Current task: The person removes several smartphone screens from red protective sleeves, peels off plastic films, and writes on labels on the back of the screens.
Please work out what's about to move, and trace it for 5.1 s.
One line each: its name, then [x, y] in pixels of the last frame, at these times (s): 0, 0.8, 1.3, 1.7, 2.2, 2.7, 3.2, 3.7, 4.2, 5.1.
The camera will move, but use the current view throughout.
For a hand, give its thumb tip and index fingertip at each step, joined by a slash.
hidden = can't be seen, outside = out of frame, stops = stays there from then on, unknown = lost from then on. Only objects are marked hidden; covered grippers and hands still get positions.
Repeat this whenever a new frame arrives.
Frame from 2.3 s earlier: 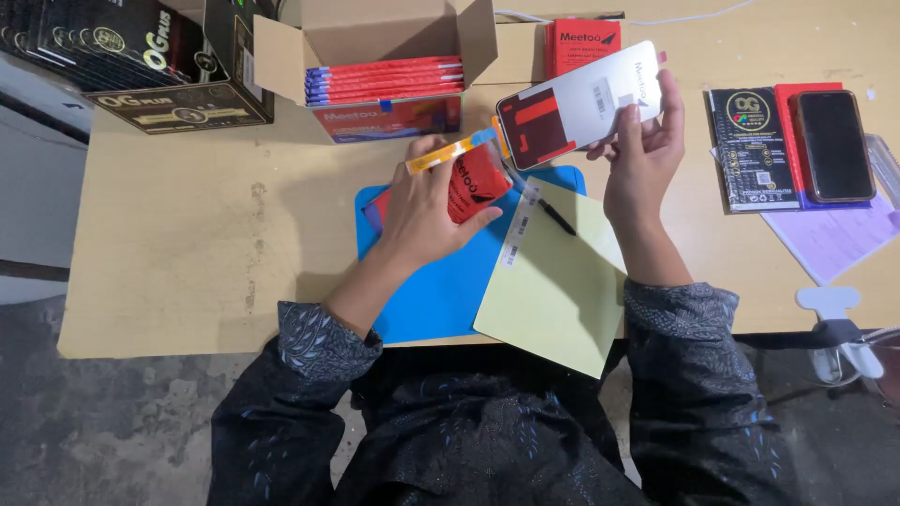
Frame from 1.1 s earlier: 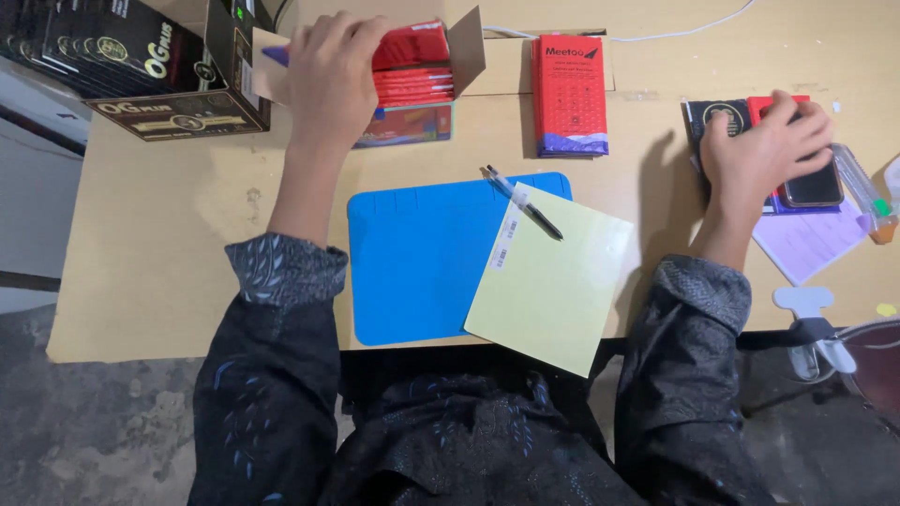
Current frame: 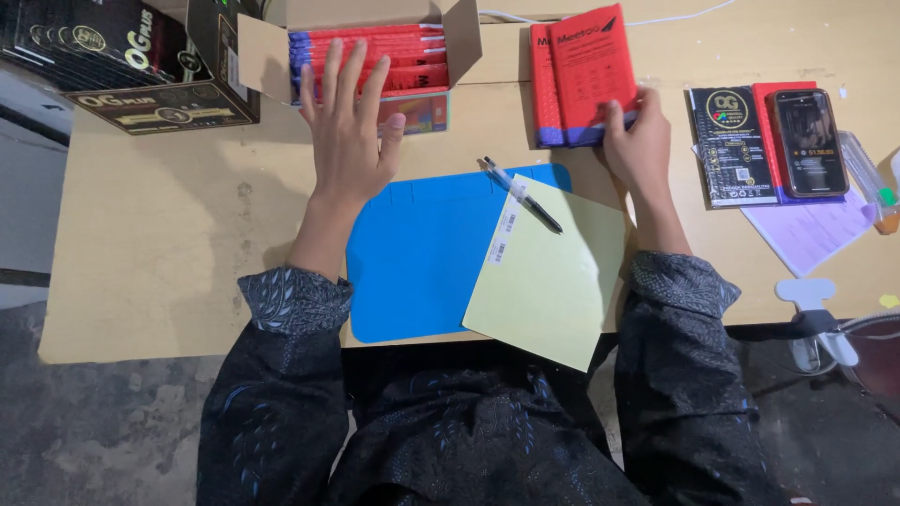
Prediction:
smartphone screen with flex cable: hidden hidden [542, 139] [547, 171] [477, 145] [517, 128] [511, 126] [507, 127] [589, 99] [532, 111]
red Meetoo protective sleeve: [593, 76] [457, 165] [445, 169] [432, 202] [423, 198] stops
left hand: [402, 112]/[388, 57] [486, 209]/[468, 132] [477, 196]/[483, 129] [494, 240]/[485, 171] [459, 167]/[478, 149] [500, 224]/[507, 199] [495, 209]/[513, 223] [505, 227]/[506, 212] [508, 225]/[521, 200] [512, 277]/[523, 252]
right hand: [613, 100]/[621, 98] [530, 208]/[530, 162] [568, 127]/[559, 141] [602, 114]/[594, 128] [496, 197]/[494, 201] [529, 182]/[523, 191] [520, 160]/[508, 164] [513, 185]/[509, 190] [596, 145]/[582, 156] [545, 154]/[533, 161]

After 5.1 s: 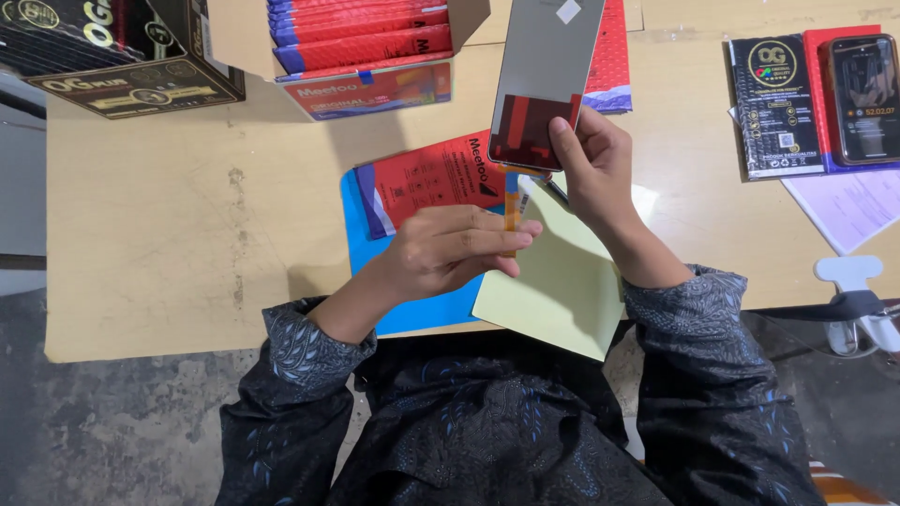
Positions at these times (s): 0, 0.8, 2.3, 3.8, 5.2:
smartphone screen with flex cable: [546, 73] [489, 156] [479, 67] [501, 184] [513, 116]
clear printed plastic film: hidden hidden [510, 184] [503, 145] [513, 117]
left hand: [524, 271]/[536, 245] [514, 215]/[513, 204] [450, 156]/[431, 101] [439, 152]/[464, 148] [444, 143]/[482, 126]
right hand: [560, 121]/[547, 130] [525, 174]/[502, 198] [585, 197]/[588, 194] [594, 116]/[592, 114] [480, 209]/[463, 180]

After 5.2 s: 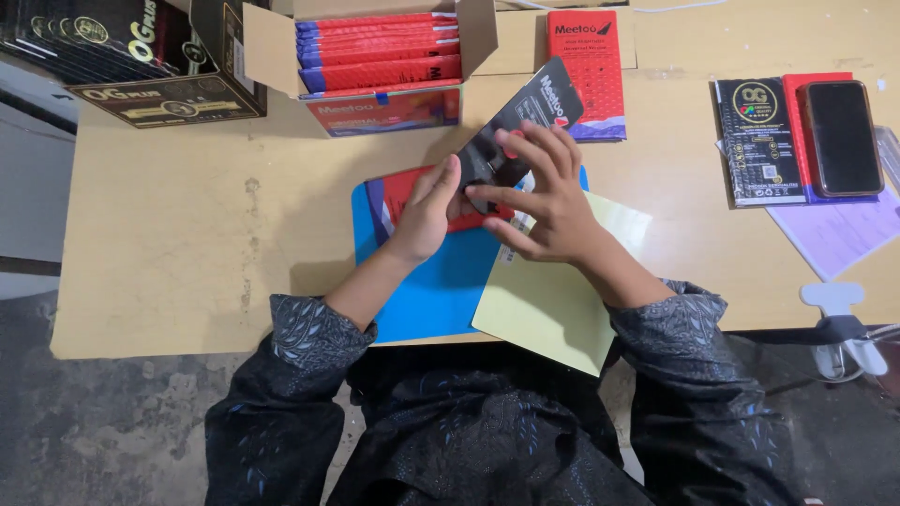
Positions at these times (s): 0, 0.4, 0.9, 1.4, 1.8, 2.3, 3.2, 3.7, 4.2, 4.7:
smartphone screen with flex cable: [517, 138] [528, 138] [536, 131] [524, 178] [498, 155] [492, 119] [465, 186] [556, 148] [534, 146] [538, 131]
clear printed plastic film: [517, 138] [528, 138] [536, 131] [524, 178] [511, 154] [492, 119] hidden hidden hidden hidden
left hand: [454, 159]/[489, 146] [466, 169]/[493, 151] [458, 165]/[483, 149] [515, 208]/[526, 198] [488, 180]/[505, 199] [489, 186]/[476, 132] [458, 192]/[447, 163] [536, 238]/[527, 213] [521, 217]/[545, 240] [507, 202]/[521, 190]
right hand: [484, 221]/[470, 194] [576, 118]/[566, 113] [629, 108]/[613, 74] [554, 137]/[564, 93] [480, 237]/[507, 121] [510, 195]/[532, 111] [496, 250]/[462, 161] [553, 191]/[540, 192] [535, 165]/[522, 175] [521, 184]/[521, 173]

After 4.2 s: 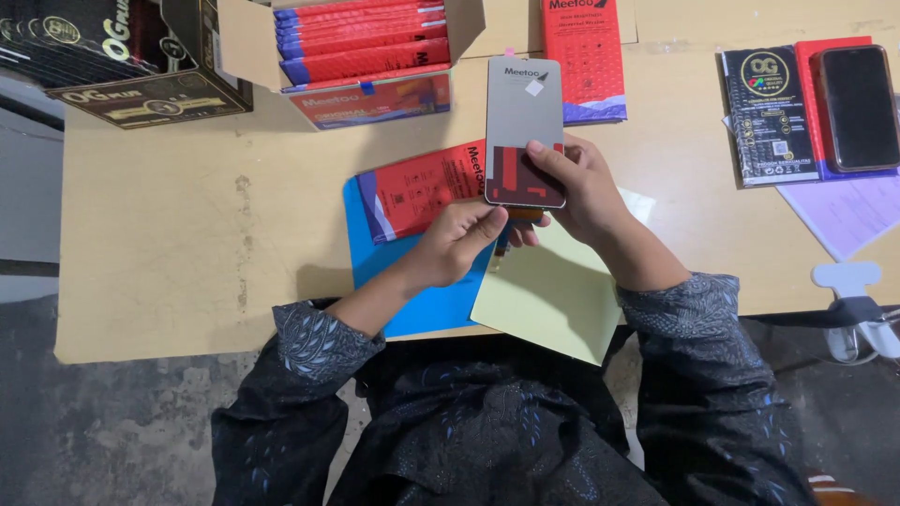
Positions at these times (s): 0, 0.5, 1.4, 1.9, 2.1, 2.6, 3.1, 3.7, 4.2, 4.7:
smartphone screen with flex cable: [525, 132] [529, 115] [477, 111] [478, 114] [480, 115] [479, 120] [523, 145] [534, 147] [545, 167] [466, 156]
small white barcode label: [507, 240] [507, 240] [507, 240] [509, 237] [509, 237] [518, 266] [530, 156] [531, 153] [542, 170] [462, 149]
left hand: [512, 208]/[539, 231] [497, 192]/[513, 179] [468, 173]/[468, 144] [466, 175]/[468, 148] [471, 172]/[471, 146] [471, 172]/[471, 144] [502, 200]/[500, 178] [508, 200]/[504, 189] [515, 219]/[518, 183] [481, 181]/[469, 162]
right hand: [527, 152]/[514, 162] [514, 171]/[515, 160] [514, 238]/[509, 226] [518, 239]/[516, 223] [517, 239]/[514, 226] [544, 266]/[533, 263] [527, 161]/[553, 153] [549, 153]/[558, 105] [534, 175]/[574, 118] [568, 215]/[565, 163]

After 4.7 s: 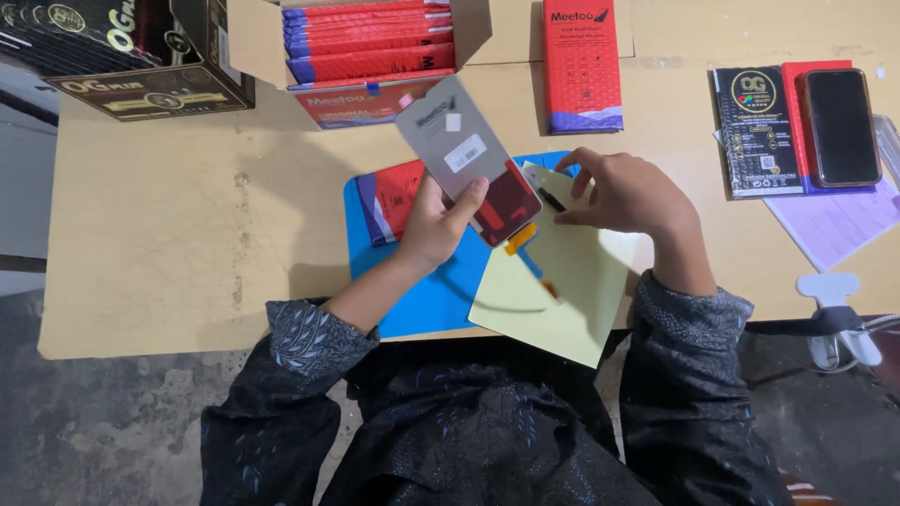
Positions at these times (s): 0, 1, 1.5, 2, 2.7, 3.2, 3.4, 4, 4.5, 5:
smartphone screen with flex cable: [468, 160] [483, 204] [480, 204] [482, 204] [481, 203] [489, 198] [491, 179] [528, 182] [586, 88] [510, 125]
red Meetoo protective sleeve: [409, 198] [409, 198] [409, 198] [409, 198] [409, 198] [409, 198] [409, 198] [423, 191] [442, 169] [432, 168]
black ballpoint pen: [543, 193] [557, 175] [544, 172] [548, 171] [548, 173] [568, 103] [537, 141] [550, 155] [564, 170] [564, 170]
small white barcode label: [465, 153] [482, 200] [481, 199] [483, 199] [482, 199] [487, 195] [493, 173] [530, 175] [606, 82] hidden
left hand: [482, 185]/[471, 166] [504, 225]/[488, 190] [504, 220]/[485, 189] [506, 221]/[488, 191] [508, 220]/[488, 193] [504, 216]/[485, 192] [497, 197]/[486, 174] [479, 176]/[482, 141] [482, 181]/[454, 130] [492, 192]/[445, 111]
right hand: [564, 221]/[562, 170] [504, 178]/[519, 186] [499, 176]/[509, 186] [501, 173]/[514, 186] [505, 172]/[516, 184] [555, 133]/[577, 147] [538, 163]/[553, 150] [551, 147]/[551, 99] [638, 81]/[667, 53] [520, 159]/[532, 114]

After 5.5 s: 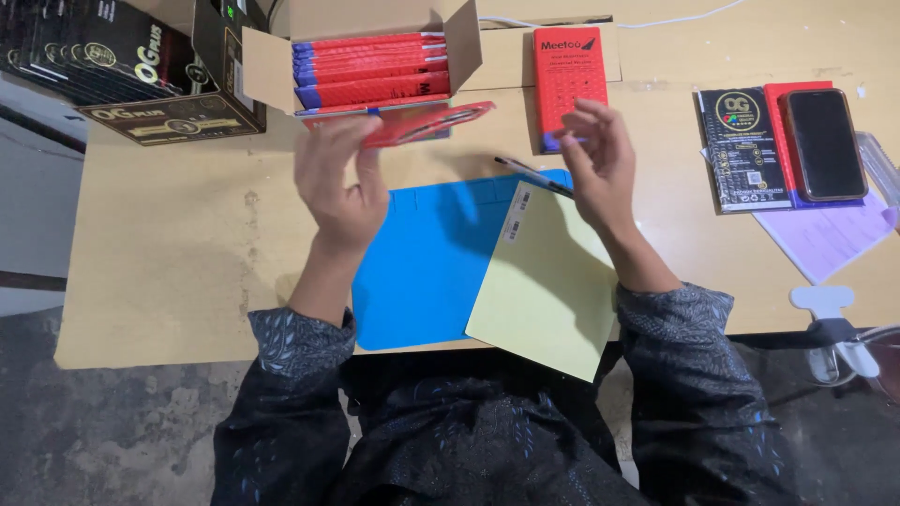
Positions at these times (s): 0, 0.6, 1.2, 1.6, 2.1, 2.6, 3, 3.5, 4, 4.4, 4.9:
smartphone screen with flex cable: hidden hidden hidden hidden [561, 138] [524, 202] [481, 145] [504, 110] [496, 126] [490, 129] [563, 88]
red Meetoo protective sleeve: [405, 125] [385, 82] [373, 103] stops
red Meetoo protective sleeve: [571, 84] [574, 89] [470, 162] [443, 186] [440, 188] [415, 207] stops
left hand: [378, 142]/[378, 119] [406, 105]/[402, 88] [500, 271]/[419, 110] [489, 213]/[480, 140] [478, 212]/[481, 140] [491, 223]/[493, 225] [458, 187]/[464, 175] [488, 212]/[485, 224] [488, 205]/[500, 233] [497, 224]/[495, 210] [504, 232]/[506, 194]
right hand: [563, 139]/[578, 100] [574, 117]/[608, 101] [512, 197]/[523, 196] [534, 204]/[517, 182] [620, 124]/[600, 139] [573, 141]/[558, 165] [508, 199]/[505, 189] [515, 193]/[511, 175] [526, 191]/[516, 174] [499, 213]/[497, 190] [563, 150]/[561, 133]

